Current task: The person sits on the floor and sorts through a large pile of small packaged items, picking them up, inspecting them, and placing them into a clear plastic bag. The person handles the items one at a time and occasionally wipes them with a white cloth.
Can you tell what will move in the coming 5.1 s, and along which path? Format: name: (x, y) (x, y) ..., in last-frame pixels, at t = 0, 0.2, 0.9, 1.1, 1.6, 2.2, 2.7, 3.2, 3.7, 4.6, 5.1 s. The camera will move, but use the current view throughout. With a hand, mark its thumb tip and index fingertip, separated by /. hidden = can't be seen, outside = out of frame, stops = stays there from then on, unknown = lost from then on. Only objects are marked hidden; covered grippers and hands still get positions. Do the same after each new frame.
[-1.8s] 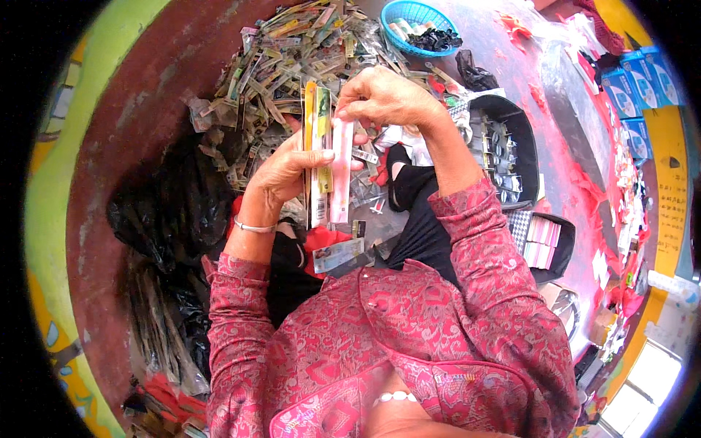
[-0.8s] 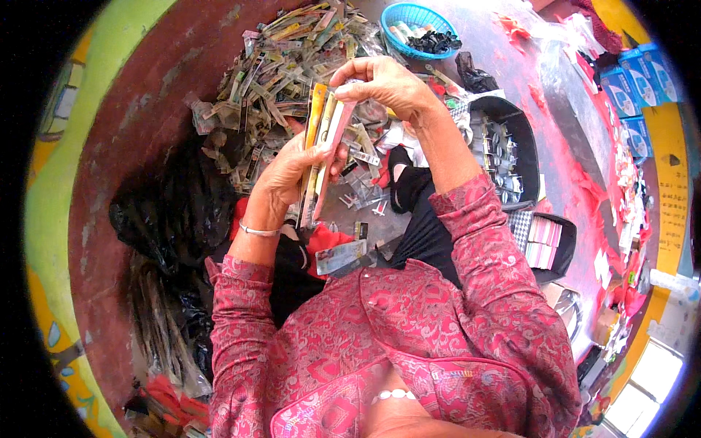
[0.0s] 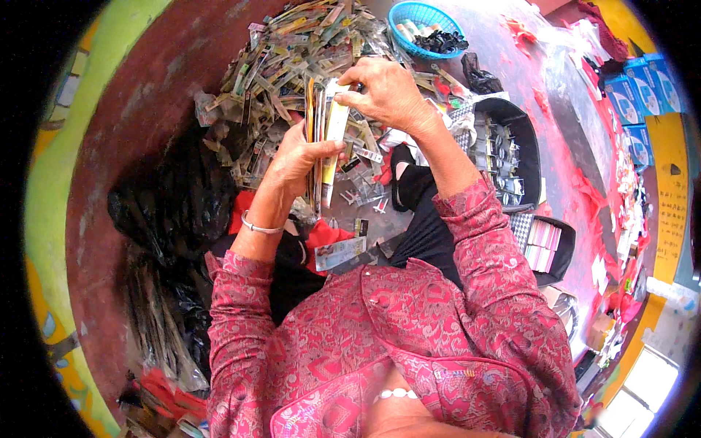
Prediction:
bunch of long narrow packets: (325, 145) (329, 145) (325, 154) (335, 165) (354, 228) (318, 144) (324, 143) (315, 123) (271, 109) (268, 102) (282, 119)
white cloth: hidden hidden hidden hidden (466, 109) (473, 120) (456, 125) (477, 78) (322, 121) (330, 105) (375, 84)
left hand: (346, 141)/(338, 129) (346, 145)/(341, 132) (330, 131)/(348, 120) (341, 139)/(356, 127) (361, 218)/(381, 204) (322, 141)/(333, 126) (328, 139)/(332, 132) (331, 118)/(329, 110) (302, 114)/(301, 123) (299, 91)/(301, 98) (298, 107)/(313, 89)
right hand: (339, 96)/(346, 84) (347, 76)/(355, 76) (338, 53)/(326, 52) (346, 51)/(323, 53) (314, 153)/(312, 164) (478, 109)/(483, 104) (463, 126)/(468, 109) (479, 76)/(470, 66) (351, 91)/(344, 78) (362, 78)/(350, 80) (376, 52)/(373, 43)

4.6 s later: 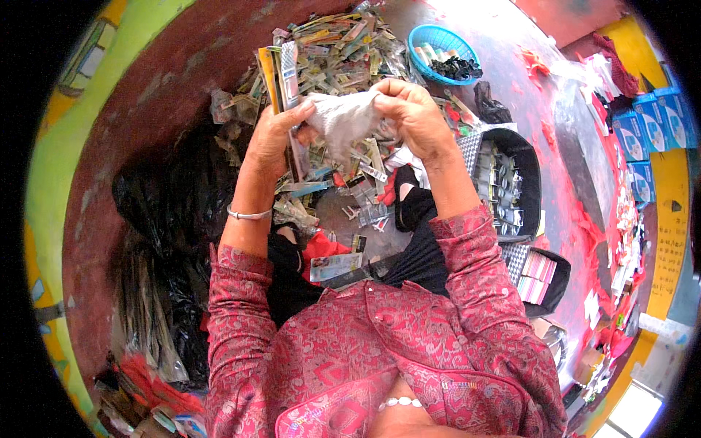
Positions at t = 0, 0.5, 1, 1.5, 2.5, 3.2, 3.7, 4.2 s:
bunch of long narrow packets: (285, 109) (296, 128) (323, 170) (324, 155) (338, 140) (335, 137) (328, 152) (327, 140)
white cloth: (344, 120) (389, 106) (332, 112) (354, 99) (397, 99) (407, 86) (360, 95) (363, 116)
left hand: (315, 103)/(316, 110) (312, 118)/(329, 103) (345, 179)/(354, 154) (336, 161)/(350, 159) (352, 154)/(360, 142) (342, 158)/(357, 136) (331, 165)/(356, 147) (332, 144)/(347, 140)
right hand: (376, 98)/(366, 98) (393, 74)/(391, 65) (337, 122)/(324, 97) (346, 117)/(330, 114) (409, 66)/(403, 68) (413, 70)/(410, 59) (365, 103)/(358, 80) (366, 87)/(359, 80)

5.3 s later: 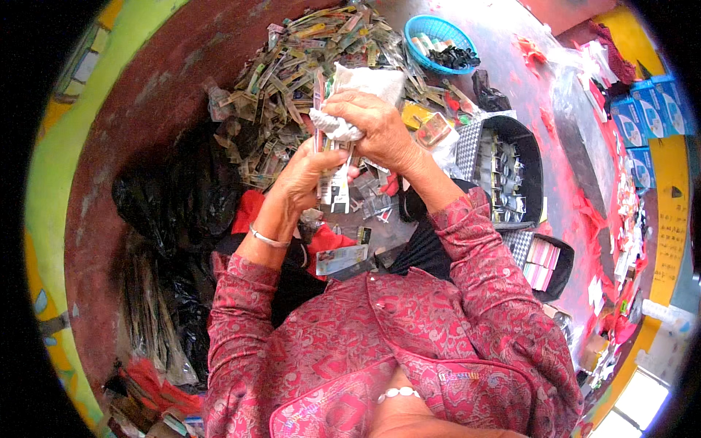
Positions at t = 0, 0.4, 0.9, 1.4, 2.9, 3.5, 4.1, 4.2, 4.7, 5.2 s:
bunch of long narrow packets: (332, 148) (335, 141) (331, 164) (333, 151) (294, 102) (300, 115) (291, 113) (290, 109) (288, 96) (357, 123)
white cloth: (356, 101) (365, 100) (339, 109) (352, 95) (333, 131) (359, 129) (339, 113) (349, 96) (315, 141) (336, 123)
left hand: (345, 151)/(350, 139) (345, 159)/(354, 143) (346, 156)/(349, 143) (347, 161)/(354, 149) (315, 108)/(337, 102) (275, 95)/(288, 89) (264, 95)/(282, 83) (250, 97)/(268, 84) (246, 92)/(262, 76) (360, 146)/(384, 128)
right hand: (346, 120)/(338, 98) (373, 102)/(363, 84) (331, 143)/(314, 118) (352, 112)/(348, 85) (326, 153)/(328, 120) (362, 123)/(343, 108) (321, 132)/(309, 101) (341, 111)/(337, 82) (339, 92)/(308, 90) (355, 93)/(349, 85)

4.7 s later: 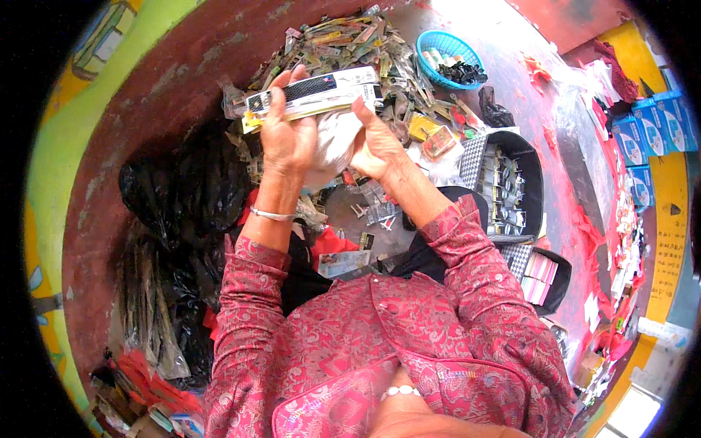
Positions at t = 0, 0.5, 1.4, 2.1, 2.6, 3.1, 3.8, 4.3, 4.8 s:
bunch of long narrow packets: (312, 95) (374, 127) (364, 124) (349, 127) (342, 142) (345, 122) (350, 125) (338, 120) (349, 123)
white cloth: (334, 140) (355, 125) (395, 100) (393, 112) (368, 97) (453, 69) (439, 72) (432, 98) (390, 122)
left hand: (272, 87)/(288, 73) (376, 148)/(400, 132) (380, 148)/(371, 152) (360, 146)/(367, 147) (360, 151)/(364, 152) (354, 141)/(351, 154) (354, 144)/(359, 152) (351, 133)/(358, 133) (363, 134)/(367, 139)
right hand: (361, 96)/(330, 92) (374, 99)/(368, 91) (357, 104)/(358, 99) (394, 78)/(385, 82) (348, 137)/(333, 91) (466, 65)/(455, 59) (437, 82)/(438, 74) (461, 70)/(460, 63) (366, 113)/(365, 102)

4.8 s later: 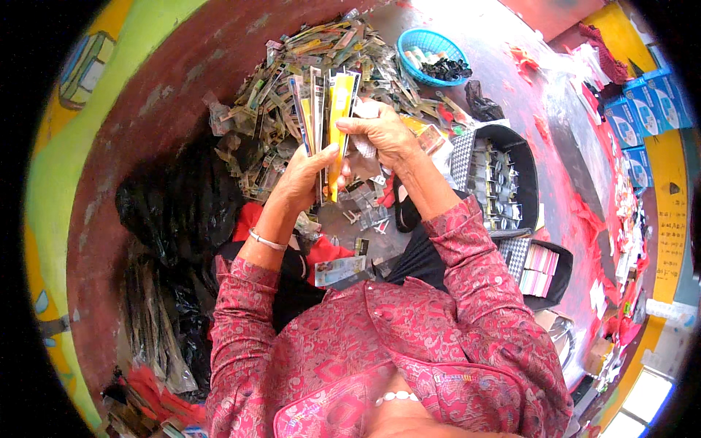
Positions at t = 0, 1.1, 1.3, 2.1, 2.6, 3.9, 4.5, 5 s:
bunch of long narrow packets: (325, 134) (311, 129) (315, 131) (329, 133) (328, 134) (318, 139) (320, 134) (329, 135)
white cloth: (366, 129) (383, 90) (346, 105) (366, 144) (365, 150) (397, 118) (415, 99) (388, 92)
left hand: (339, 144)/(345, 148) (328, 142)/(328, 137) (334, 158)/(333, 152) (337, 147)/(341, 151) (338, 150)/(338, 151) (329, 144)/(336, 145) (335, 152)/(338, 146) (342, 154)/(343, 146)
right hand: (341, 122)/(340, 111) (370, 94)/(370, 83) (353, 117)/(340, 100) (346, 117)/(349, 112) (350, 118)/(352, 111) (401, 83)/(404, 78) (432, 70)/(440, 62) (387, 89)/(385, 77)

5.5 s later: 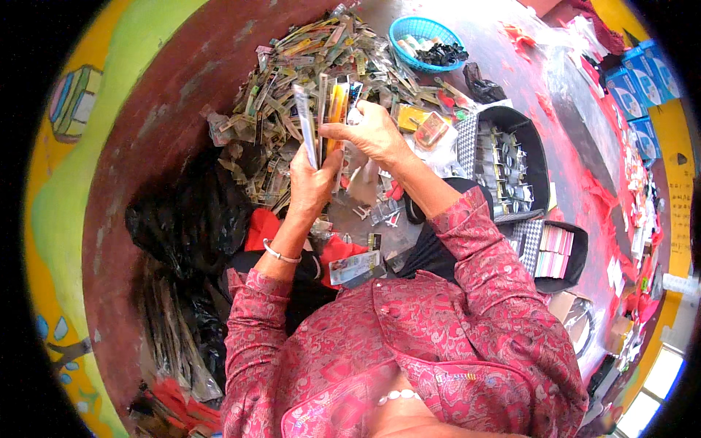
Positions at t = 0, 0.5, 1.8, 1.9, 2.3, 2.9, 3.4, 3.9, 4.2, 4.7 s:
bunch of long narrow packets: (326, 129) (329, 134) (322, 137) (320, 142) (334, 134) (325, 136) (344, 147) (324, 125) (328, 130) (334, 134)
white cloth: (361, 164) (362, 161) (366, 103) (341, 138) (418, 100) (393, 95) (380, 110) (350, 160) (362, 158) (366, 162)
left hand: (341, 151)/(335, 149) (329, 143)/(342, 145) (326, 142)/(335, 153) (334, 147)/(340, 160) (334, 147)/(347, 158) (330, 156)/(349, 169) (354, 162)/(358, 177) (333, 138)/(336, 150) (334, 151)/(344, 164) (332, 148)/(355, 158)
right hand: (323, 131)/(338, 120) (333, 126)/(338, 121) (364, 104)/(363, 91) (338, 141)/(325, 132) (420, 67)/(414, 55) (416, 55)/(411, 46) (370, 112)/(362, 107) (331, 130)/(334, 110) (339, 141)/(328, 113) (331, 129)/(336, 121)

